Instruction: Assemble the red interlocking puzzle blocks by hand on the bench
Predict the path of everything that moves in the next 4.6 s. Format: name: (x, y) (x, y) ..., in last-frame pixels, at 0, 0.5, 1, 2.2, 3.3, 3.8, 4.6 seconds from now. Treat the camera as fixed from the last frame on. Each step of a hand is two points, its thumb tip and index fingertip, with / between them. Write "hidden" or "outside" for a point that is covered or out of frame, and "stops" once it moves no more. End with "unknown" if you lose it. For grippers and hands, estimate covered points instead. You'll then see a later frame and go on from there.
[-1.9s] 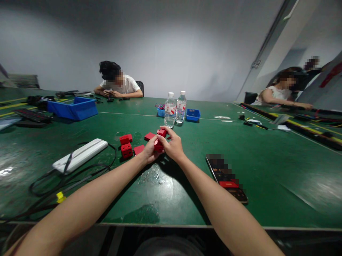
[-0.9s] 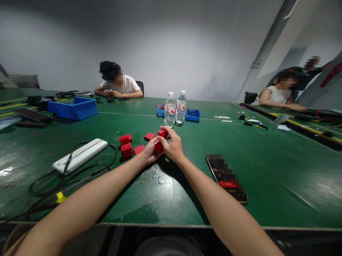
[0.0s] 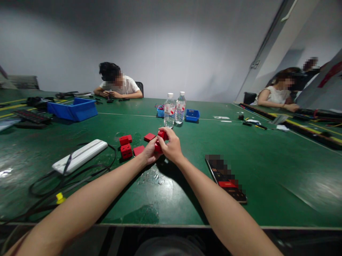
right hand: (159, 137)/(158, 130) (160, 137)/(160, 130) (166, 130)/(169, 124) (160, 137)/(160, 127) (159, 138)/(158, 129) (160, 138)/(157, 128) (159, 139)/(155, 131)

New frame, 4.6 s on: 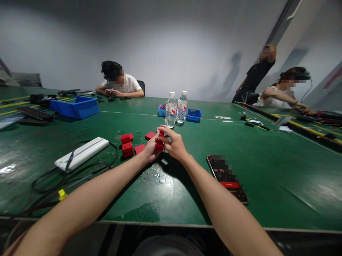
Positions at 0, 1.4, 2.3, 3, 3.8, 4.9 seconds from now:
red notched puzzle block: (160, 140) (158, 139) (159, 140) (158, 137) (147, 134) (156, 140)
flat red puzzle plate: (139, 149) (139, 149) (139, 149) (139, 149) hidden (169, 135)
left hand: (160, 131)/(165, 134) (158, 130)/(162, 134) (160, 130)/(165, 133) (162, 130)/(162, 131) (141, 120)/(144, 129) (155, 127)/(157, 133)
right hand: (161, 138)/(156, 130) (159, 138)/(157, 125) (159, 137)/(161, 127) (162, 135)/(162, 125) (147, 155)/(149, 154) (171, 130)/(170, 133)

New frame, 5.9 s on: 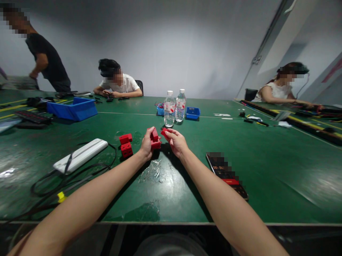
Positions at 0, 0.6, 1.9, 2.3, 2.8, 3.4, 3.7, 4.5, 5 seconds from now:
right hand: (165, 133)/(169, 130) (164, 136)/(170, 131) (169, 135)/(171, 130) (172, 135)/(171, 129) (168, 132)/(169, 128) (164, 131)/(166, 128) stops

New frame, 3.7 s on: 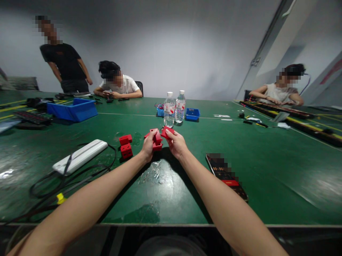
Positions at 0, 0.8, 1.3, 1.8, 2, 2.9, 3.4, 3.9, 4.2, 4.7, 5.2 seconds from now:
left hand: (157, 130)/(159, 134) (157, 130)/(160, 134) (157, 130)/(160, 134) (157, 130)/(160, 134) (158, 130)/(161, 134) (159, 131)/(161, 136) (156, 130)/(158, 135) (157, 130)/(159, 135) (154, 128)/(157, 135) (150, 126)/(157, 135) (156, 130)/(160, 132)

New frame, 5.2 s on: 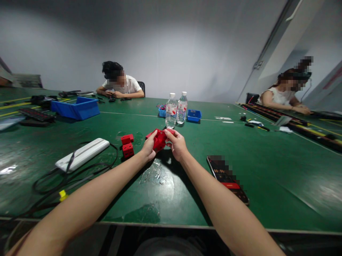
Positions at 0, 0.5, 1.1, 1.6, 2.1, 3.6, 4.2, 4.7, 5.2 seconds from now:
flat red puzzle plate: (169, 134) (165, 136) (163, 138) (164, 138) (163, 138) (163, 138) (166, 139) stops
left hand: (158, 131)/(161, 133) (157, 130)/(157, 129) (157, 132)/(153, 129) (158, 132)/(155, 130) (157, 131)/(155, 130) (152, 131)/(153, 131) (155, 130)/(153, 128) (151, 130)/(150, 129) (164, 134)/(156, 130)
right hand: (166, 131)/(166, 130) (161, 140)/(165, 132) (161, 143)/(163, 131) (162, 144)/(163, 132) (162, 143)/(162, 133) (165, 131)/(165, 141) (169, 130)/(169, 146) (167, 131)/(169, 143) (167, 133)/(168, 143)

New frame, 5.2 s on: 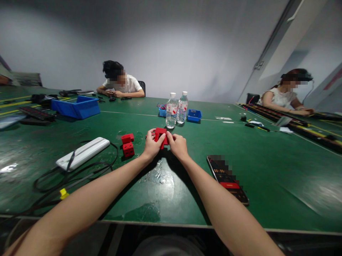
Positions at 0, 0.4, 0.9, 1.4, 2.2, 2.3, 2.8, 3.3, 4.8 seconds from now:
red notched puzzle block: (160, 137) (156, 139) (157, 139) (165, 139) (167, 137) (167, 138) (166, 137) (167, 143) (163, 138)
left hand: (165, 134)/(157, 129) (153, 131)/(154, 133) (156, 128)/(160, 131) (164, 131)/(167, 133) (170, 141)/(171, 133) (170, 140)/(171, 133) (170, 140)/(170, 132) (169, 137)/(167, 141) (137, 143)/(133, 143)
right hand: (167, 132)/(169, 143) (165, 134)/(169, 126) (161, 134)/(161, 129) (163, 131)/(161, 131) (166, 130)/(165, 131) (166, 130)/(165, 131) (165, 130)/(165, 130) (169, 130)/(166, 134) (163, 139)/(166, 139)

